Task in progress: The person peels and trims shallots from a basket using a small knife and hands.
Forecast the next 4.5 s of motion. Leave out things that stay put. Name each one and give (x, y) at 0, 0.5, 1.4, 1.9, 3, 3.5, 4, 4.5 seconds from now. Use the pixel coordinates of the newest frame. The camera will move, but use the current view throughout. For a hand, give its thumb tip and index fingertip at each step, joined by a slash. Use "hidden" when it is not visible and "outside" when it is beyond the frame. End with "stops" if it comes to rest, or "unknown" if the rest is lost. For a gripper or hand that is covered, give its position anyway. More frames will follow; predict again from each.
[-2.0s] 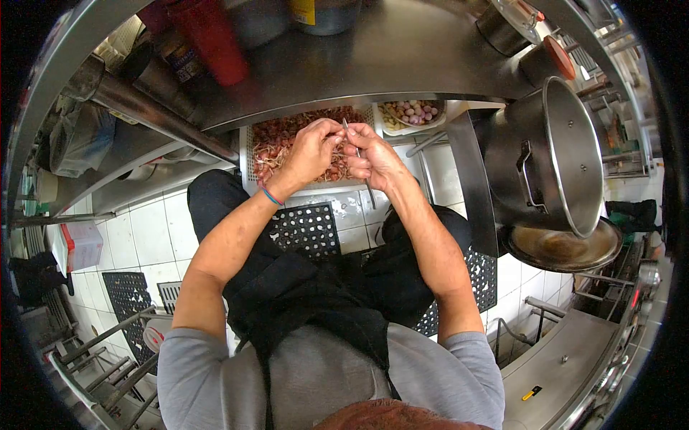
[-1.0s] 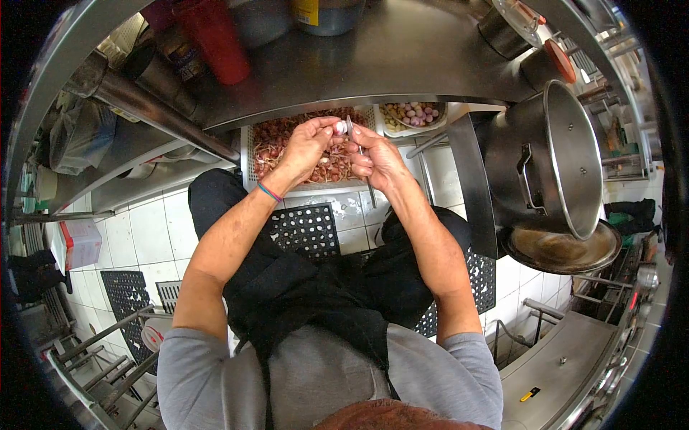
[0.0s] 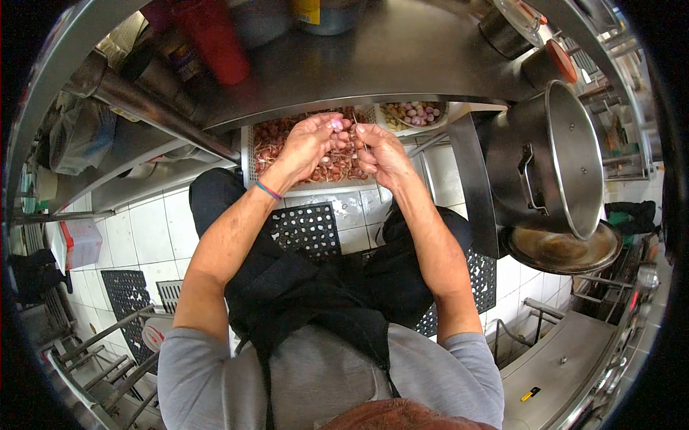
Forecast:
small metal knife: (363, 148) (343, 136) (344, 135) (355, 132) (351, 147) (353, 151) (357, 148) (340, 140)
right hand: (360, 128)/(356, 130) (343, 138)/(341, 121) (344, 137)/(342, 122) (356, 130)/(350, 122) (347, 135)/(343, 120) (346, 135)/(343, 121) (350, 133)/(350, 123) (340, 142)/(344, 118)

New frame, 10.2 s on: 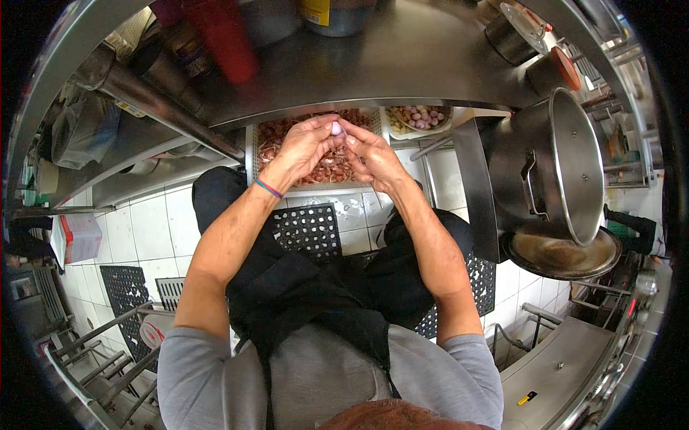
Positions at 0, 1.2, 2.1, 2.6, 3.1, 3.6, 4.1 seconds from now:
small metal knife: (355, 154) (345, 142) (355, 156) stops

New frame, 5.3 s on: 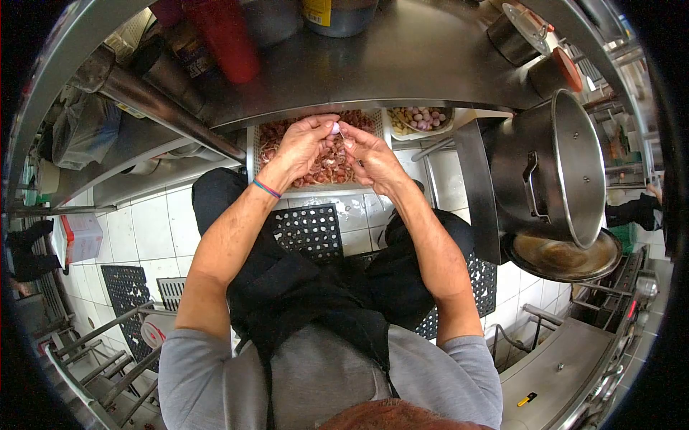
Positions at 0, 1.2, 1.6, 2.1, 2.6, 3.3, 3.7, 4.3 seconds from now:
small metal knife: (356, 157) (359, 140) (348, 141) (342, 140) (340, 141) (340, 139) (353, 132) (355, 142)
pale purple shallot: (335, 128) (326, 130) (323, 128) (334, 129) (336, 131) (331, 130) (332, 131) (316, 128)
left hand: (329, 124)/(337, 120) (321, 120)/(332, 121) (319, 120)/(327, 125) (327, 122)/(336, 123) (330, 125)/(337, 123) (328, 125)/(336, 123) (325, 123)/(333, 125) (310, 120)/(318, 123)
right hand: (348, 142)/(340, 128) (364, 148)/(364, 137) (349, 143)/(348, 130) (341, 143)/(344, 127) (340, 144)/(343, 130) (341, 142)/(342, 131) (353, 137)/(354, 126) (358, 152)/(355, 134)

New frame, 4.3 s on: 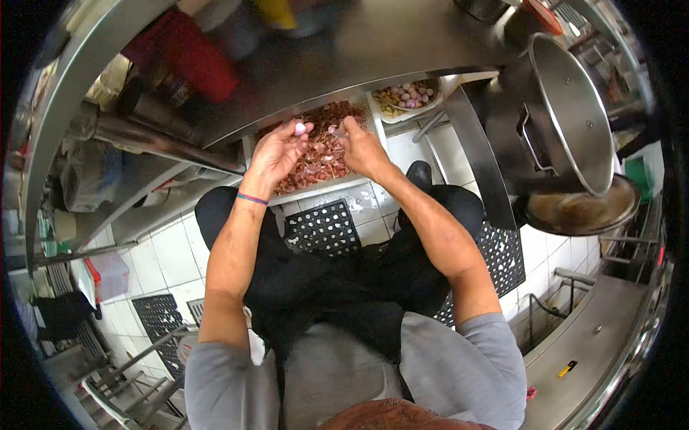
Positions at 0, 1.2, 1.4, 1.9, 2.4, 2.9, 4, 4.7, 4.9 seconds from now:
small metal knife: (341, 133) (405, 163) (409, 170) (428, 157) (424, 159) (427, 158) (433, 163) (333, 129) (331, 126)
pale purple shallot: (299, 128) (320, 148) hidden hidden hidden hidden hidden hidden hidden
left hand: (292, 122)/(301, 123) (318, 142)/(324, 143) (342, 104)/(346, 107) (282, 156)/(283, 153) (333, 168)/(336, 163) (338, 148)/(332, 145) (335, 154)/(334, 153) (312, 127)/(320, 125) (314, 124)/(322, 125)
right hand: (346, 142)/(340, 126) (370, 177)/(370, 169) (378, 181)/(375, 174) (392, 142)/(390, 139) (388, 136)/(385, 135) (390, 138)/(388, 133) (392, 139)/(390, 135) (339, 131)/(336, 124) (338, 133)/(333, 124)

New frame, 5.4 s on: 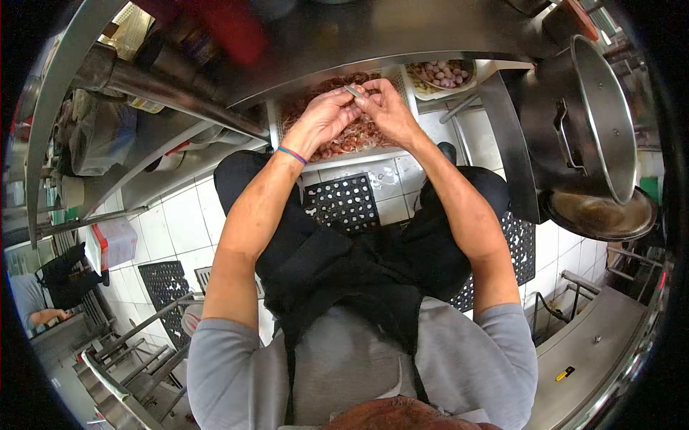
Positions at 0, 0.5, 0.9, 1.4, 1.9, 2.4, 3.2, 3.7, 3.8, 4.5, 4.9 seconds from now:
small metal knife: (356, 94) (358, 94) (365, 91) (365, 91) (364, 93) (389, 111) (372, 97) (366, 99) (366, 98) (378, 105) (385, 109)
reddish-brown shallot: (351, 91) (353, 90) (360, 89) (356, 84) (355, 86) (364, 87) (360, 85) (356, 90) (357, 90) (368, 89) (356, 87)
left hand: (351, 88)/(361, 88) (351, 88)/(362, 86) (359, 88)/(368, 86) (349, 81)/(360, 82) (347, 84)/(354, 85) (357, 82)/(367, 84) (347, 84)/(356, 83) (352, 87)/(362, 87) (352, 87)/(361, 87) (369, 91)/(376, 90) (348, 82)/(357, 79)
right hand: (360, 99)/(365, 89) (363, 99)/(362, 91) (368, 97)/(366, 90) (365, 97)/(358, 84) (366, 97)/(360, 84) (380, 92)/(368, 85) (377, 104)/(375, 91) (367, 102)/(361, 89) (366, 102)/(361, 89) (376, 88)/(375, 87) (378, 99)/(383, 101)

